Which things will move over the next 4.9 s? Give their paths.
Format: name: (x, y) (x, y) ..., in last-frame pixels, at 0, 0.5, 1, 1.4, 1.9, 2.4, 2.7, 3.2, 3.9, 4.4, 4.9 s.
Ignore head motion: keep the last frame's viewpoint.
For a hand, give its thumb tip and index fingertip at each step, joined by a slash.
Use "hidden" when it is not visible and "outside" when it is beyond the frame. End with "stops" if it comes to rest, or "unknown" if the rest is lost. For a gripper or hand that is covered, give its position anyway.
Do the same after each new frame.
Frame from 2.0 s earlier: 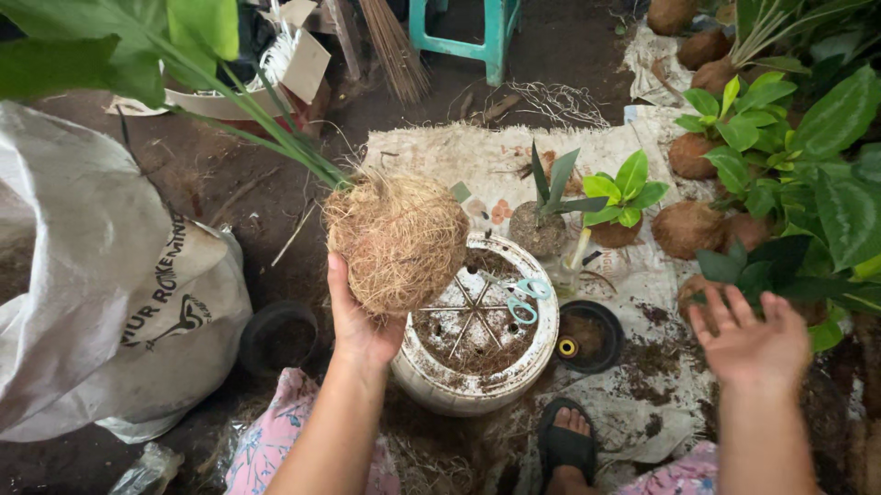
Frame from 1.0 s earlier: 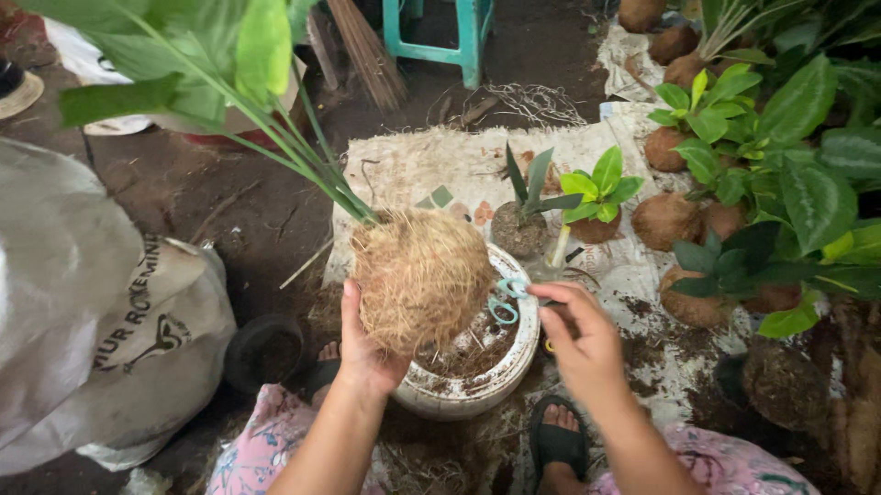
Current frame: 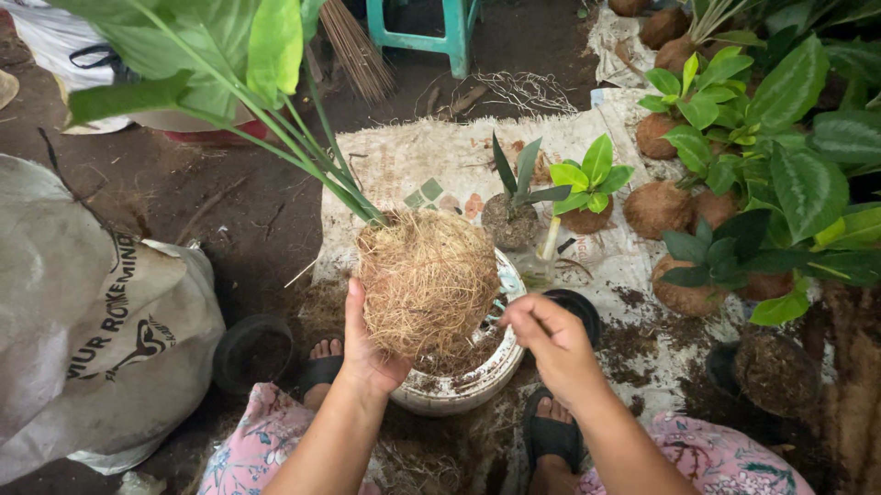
leafy plant with coconut-fiber root ball: (427, 281) (430, 281) (429, 285) (422, 276) (404, 270) (440, 293) (451, 307) (444, 297) (450, 293) (455, 317) (466, 334)
left hand: (346, 282)/(405, 267) (351, 282)/(408, 272) (353, 284)/(412, 272) (344, 284)/(402, 270) (324, 280)/(386, 257) (400, 313)/(412, 282) (407, 316)/(417, 285) (399, 312)/(413, 289) (375, 304)/(427, 290) (394, 314)/(419, 308) (408, 325)/(428, 294)
right hand: (515, 316)/(506, 324) (546, 295)/(535, 303) (497, 321)/(507, 292) (501, 319)/(502, 313) (577, 311)/(579, 276) (478, 407)/(472, 416) (507, 357)/(490, 346) (416, 412)/(397, 411) (467, 361)/(453, 361) (519, 273)/(508, 279) (519, 247)/(519, 263)

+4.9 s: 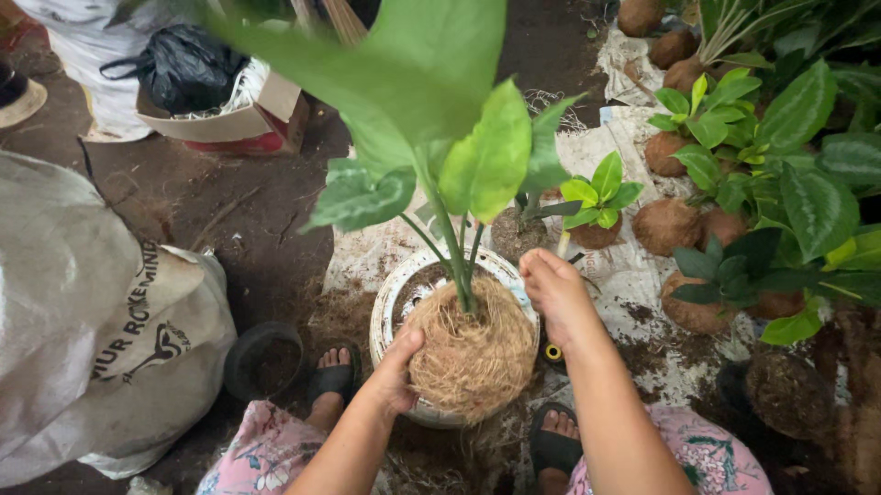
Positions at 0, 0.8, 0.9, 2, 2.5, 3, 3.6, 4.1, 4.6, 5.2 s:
leafy plant with coconut-fiber root ball: (472, 344) (473, 341) (473, 340) (474, 331) (482, 337) (449, 296) (482, 338) (505, 356) (457, 308) (464, 317)
left hand: (417, 334)/(435, 305) (424, 325)/(448, 315) (430, 326)/(452, 308) (435, 324)/(444, 294) (446, 324)/(452, 317) (404, 300)/(428, 285) (433, 314)/(449, 307) (463, 335)/(478, 316) (422, 302)/(422, 289) (402, 301)/(445, 299)
right hand: (524, 259)/(524, 275) (509, 287)/(510, 289) (507, 283)/(507, 286) (531, 282)/(525, 292) (522, 282)/(522, 288) (457, 367)/(458, 386) (527, 285)/(509, 289) (548, 279)/(537, 283) (493, 336)/(492, 351) (515, 303)/(506, 294)

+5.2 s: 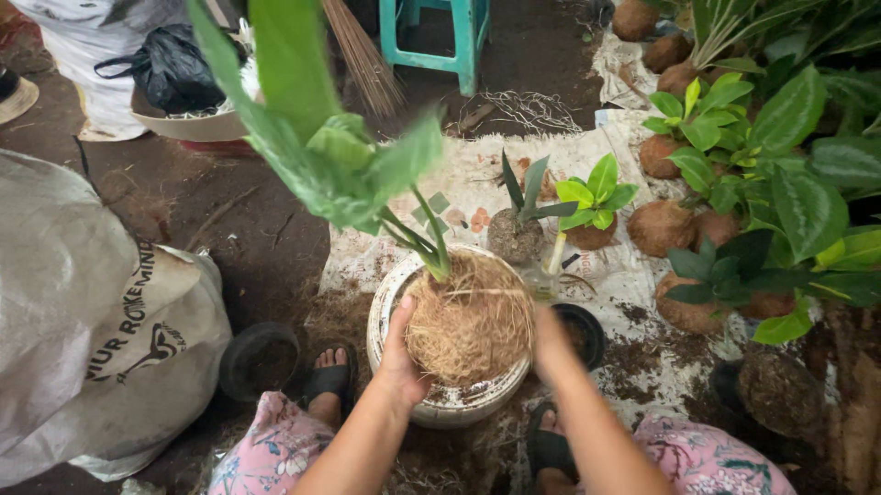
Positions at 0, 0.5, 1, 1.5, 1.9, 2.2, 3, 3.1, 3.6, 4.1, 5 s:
leafy plant with coconut-fiber root ball: (465, 316) (491, 339) (456, 301) (466, 315) (483, 363) (472, 333) (482, 330) (479, 346) (486, 352) (451, 307) (484, 335)
left hand: (403, 300)/(445, 299) (415, 313)/(459, 316) (406, 292)/(434, 286) (409, 300)/(444, 298) (438, 318)/(456, 323) (439, 308)/(452, 292) (424, 305)/(455, 304) (429, 306)/(465, 312) (435, 314)/(467, 315) (410, 296)/(419, 286) (427, 308)/(460, 302)
right hand: (515, 303)/(506, 294) (536, 273)/(529, 280) (501, 322)/(501, 330) (495, 324)/(492, 313) (529, 278)/(518, 277) (518, 299)/(514, 304) (503, 300)/(497, 300) (524, 289)/(517, 286) (530, 289)/(530, 272) (484, 339)/(483, 351) (545, 275)/(535, 273)

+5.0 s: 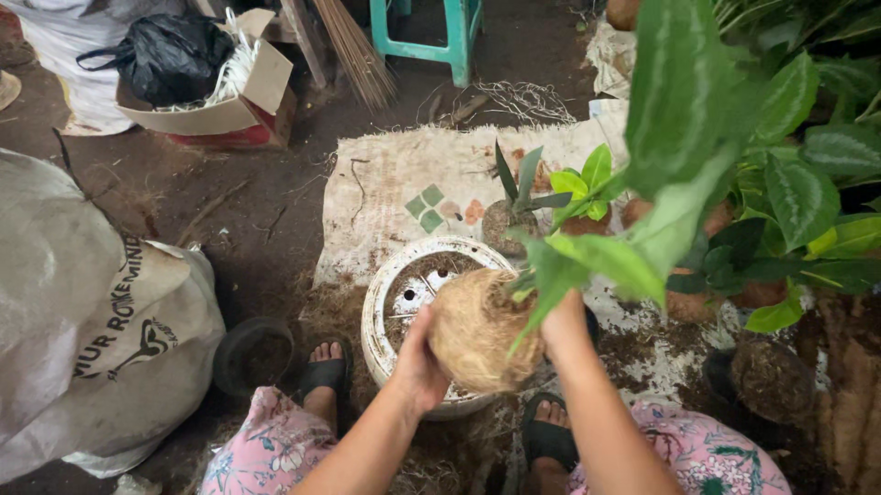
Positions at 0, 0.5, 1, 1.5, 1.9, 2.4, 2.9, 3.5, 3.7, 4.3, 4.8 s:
leafy plant with coconut-fiber root ball: (482, 330) (477, 328) (440, 286) (484, 337) (485, 337) (487, 338) (487, 314) (486, 326) (482, 315) (479, 342) (465, 312)
left hand: (423, 303)/(457, 297) (430, 303)/(453, 289) (372, 277)/(421, 259) (430, 290)/(471, 292) (438, 297)/(448, 278) (440, 290)/(463, 276) (400, 269)/(422, 256) (434, 278)/(459, 269) (412, 274)/(427, 250) (424, 292)/(456, 286) (409, 284)/(440, 278)
right hand: (543, 270)/(533, 267) (520, 282)/(515, 284) (463, 354)/(458, 354) (531, 266)/(519, 259) (536, 279)/(502, 275) (534, 273)/(503, 273) (545, 274)/(508, 267) (535, 282)/(503, 280) (535, 277)/(504, 268) (529, 287)/(492, 283) (556, 272)/(550, 295)

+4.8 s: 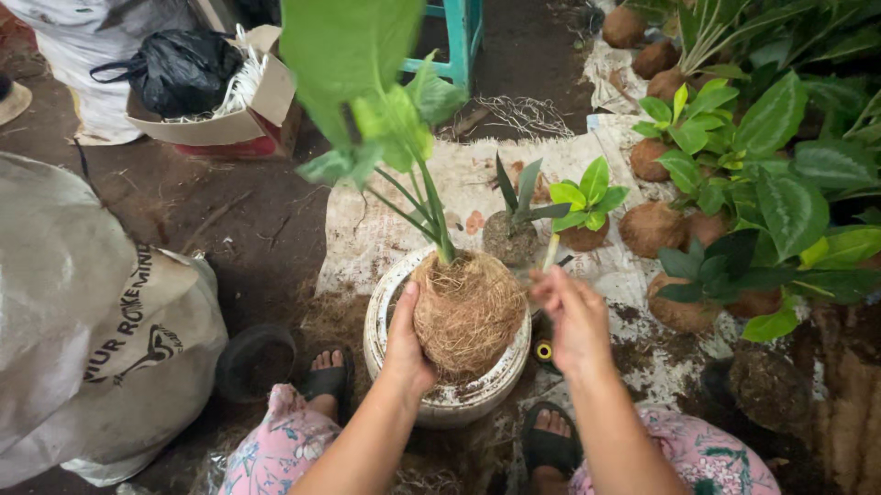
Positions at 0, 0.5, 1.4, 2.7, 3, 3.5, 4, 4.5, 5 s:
leafy plant with coconut-fiber root ball: (465, 311) (480, 333) (469, 324) (477, 339) (477, 334) (479, 339) (487, 333) (467, 328) (474, 324)
left hand: (410, 283)/(440, 278) (442, 290)/(452, 287) (420, 282)/(445, 280) (429, 291)/(447, 281) (429, 287)/(468, 298) (415, 283)/(441, 282) (439, 293)/(465, 287) (424, 299)/(447, 304) (425, 289)/(450, 277)
right hand: (553, 272)/(547, 295) (537, 276)/(498, 279) (518, 279)/(498, 271) (513, 292)/(489, 280) (525, 276)/(496, 271) (526, 286)/(493, 291) (561, 265)/(520, 261) (523, 288)/(503, 251) (545, 262)/(485, 259)

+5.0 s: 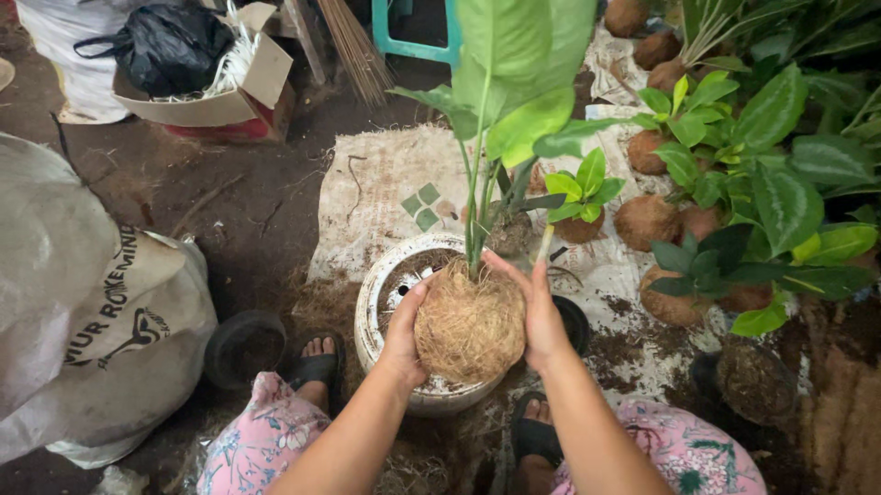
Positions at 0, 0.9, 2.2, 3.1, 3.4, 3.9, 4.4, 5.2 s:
leafy plant with coconut-fiber root ball: (469, 320) (469, 318) (464, 328) (461, 336) (465, 353) (475, 312) (466, 318) (475, 357)
left hand: (420, 285)/(446, 272) (370, 269)/(402, 253) (414, 279)/(451, 284) (421, 280)/(456, 288) (435, 290)/(459, 301) (438, 281)/(435, 274) (421, 279)/(437, 270) (425, 292)/(438, 278)
right hand: (542, 260)/(481, 255) (525, 276)/(486, 274) (509, 271)/(477, 275) (505, 274)/(484, 272) (496, 290)/(468, 299) (519, 267)/(497, 259) (513, 264)/(483, 259) (504, 292)/(473, 306)

